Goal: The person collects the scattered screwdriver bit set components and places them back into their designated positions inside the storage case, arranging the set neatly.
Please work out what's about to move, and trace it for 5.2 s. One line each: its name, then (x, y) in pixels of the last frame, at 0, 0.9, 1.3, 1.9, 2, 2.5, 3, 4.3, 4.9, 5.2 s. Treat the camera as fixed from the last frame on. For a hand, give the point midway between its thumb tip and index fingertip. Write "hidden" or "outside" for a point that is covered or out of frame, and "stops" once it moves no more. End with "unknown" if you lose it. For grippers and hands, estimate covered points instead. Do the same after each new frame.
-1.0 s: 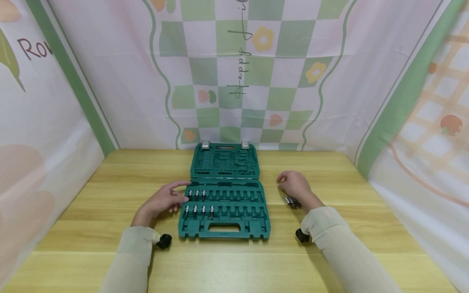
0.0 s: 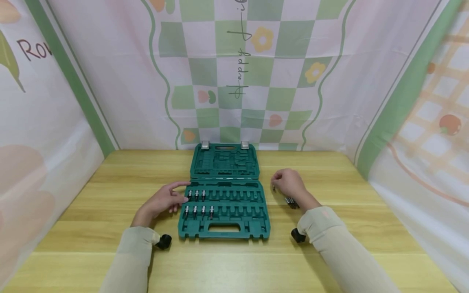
silver socket with dark screwdriver bit: (275, 188) (252, 183) (246, 184) (237, 187) (235, 187) (227, 189) (222, 192) (210, 195) stops
right hand: (282, 182) (261, 178) (254, 179) (245, 182) (244, 182) (236, 185) (231, 187) (220, 188) stops

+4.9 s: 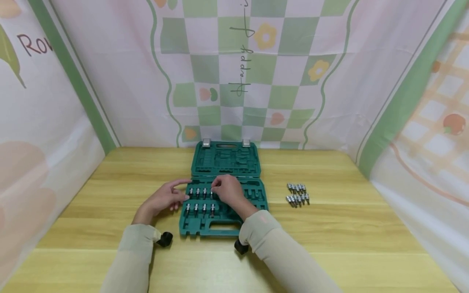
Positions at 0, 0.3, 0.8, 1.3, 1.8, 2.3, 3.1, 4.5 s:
right hand: (221, 189) (221, 188) (228, 184) (239, 184) (249, 184) (258, 184) (278, 187) (293, 197)

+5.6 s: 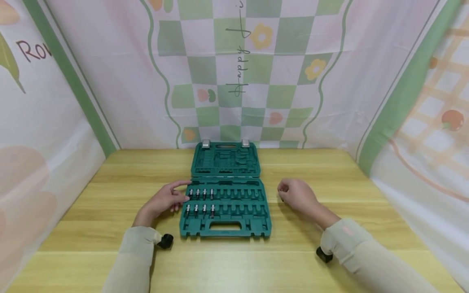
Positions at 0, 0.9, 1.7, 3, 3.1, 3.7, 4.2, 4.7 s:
silver socket with dark screwdriver bit: (281, 196) (265, 191) (250, 189) (226, 197) (224, 198) (220, 204) (221, 207) (221, 209)
right hand: (289, 192) (272, 186) (259, 185) (235, 194) (234, 195) (229, 200) stops

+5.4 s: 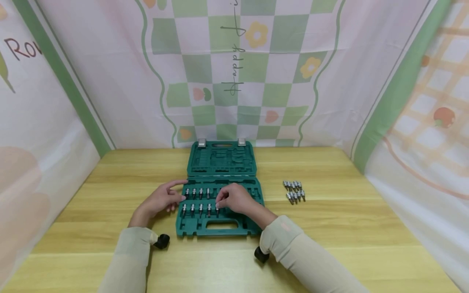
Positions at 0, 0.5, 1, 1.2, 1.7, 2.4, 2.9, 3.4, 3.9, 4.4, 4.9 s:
right hand: (226, 205) (226, 206) (225, 205) (225, 205) (225, 202) (243, 186) (260, 183) (277, 180) (287, 187) (294, 193) (293, 195)

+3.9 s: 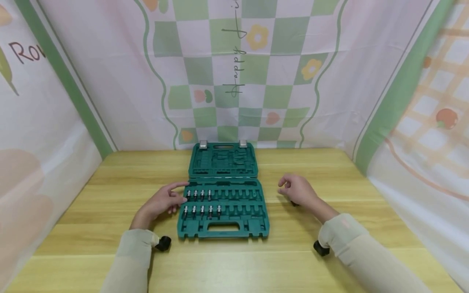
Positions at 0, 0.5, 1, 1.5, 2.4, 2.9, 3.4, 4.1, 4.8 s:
silver socket with dark screwdriver bit: hidden hidden hidden (286, 200) (282, 197) (275, 189) (267, 182) (255, 177) (239, 181)
right hand: (289, 189) (295, 194) (295, 196) (293, 198) (289, 192) (283, 184) (276, 177) (264, 174) (248, 179)

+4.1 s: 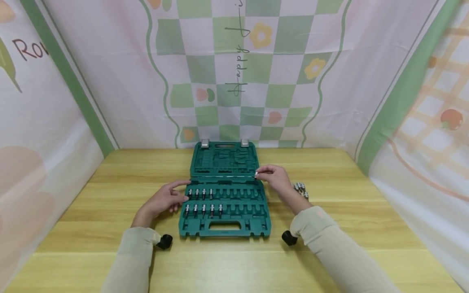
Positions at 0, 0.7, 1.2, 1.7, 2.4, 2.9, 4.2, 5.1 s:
silver socket with dark screwdriver bit: (256, 177) (241, 181) (230, 184) (223, 187) (218, 191) stops
right hand: (266, 173) (249, 178) (239, 182) (231, 185) (227, 188) (227, 190) (229, 187) (248, 181)

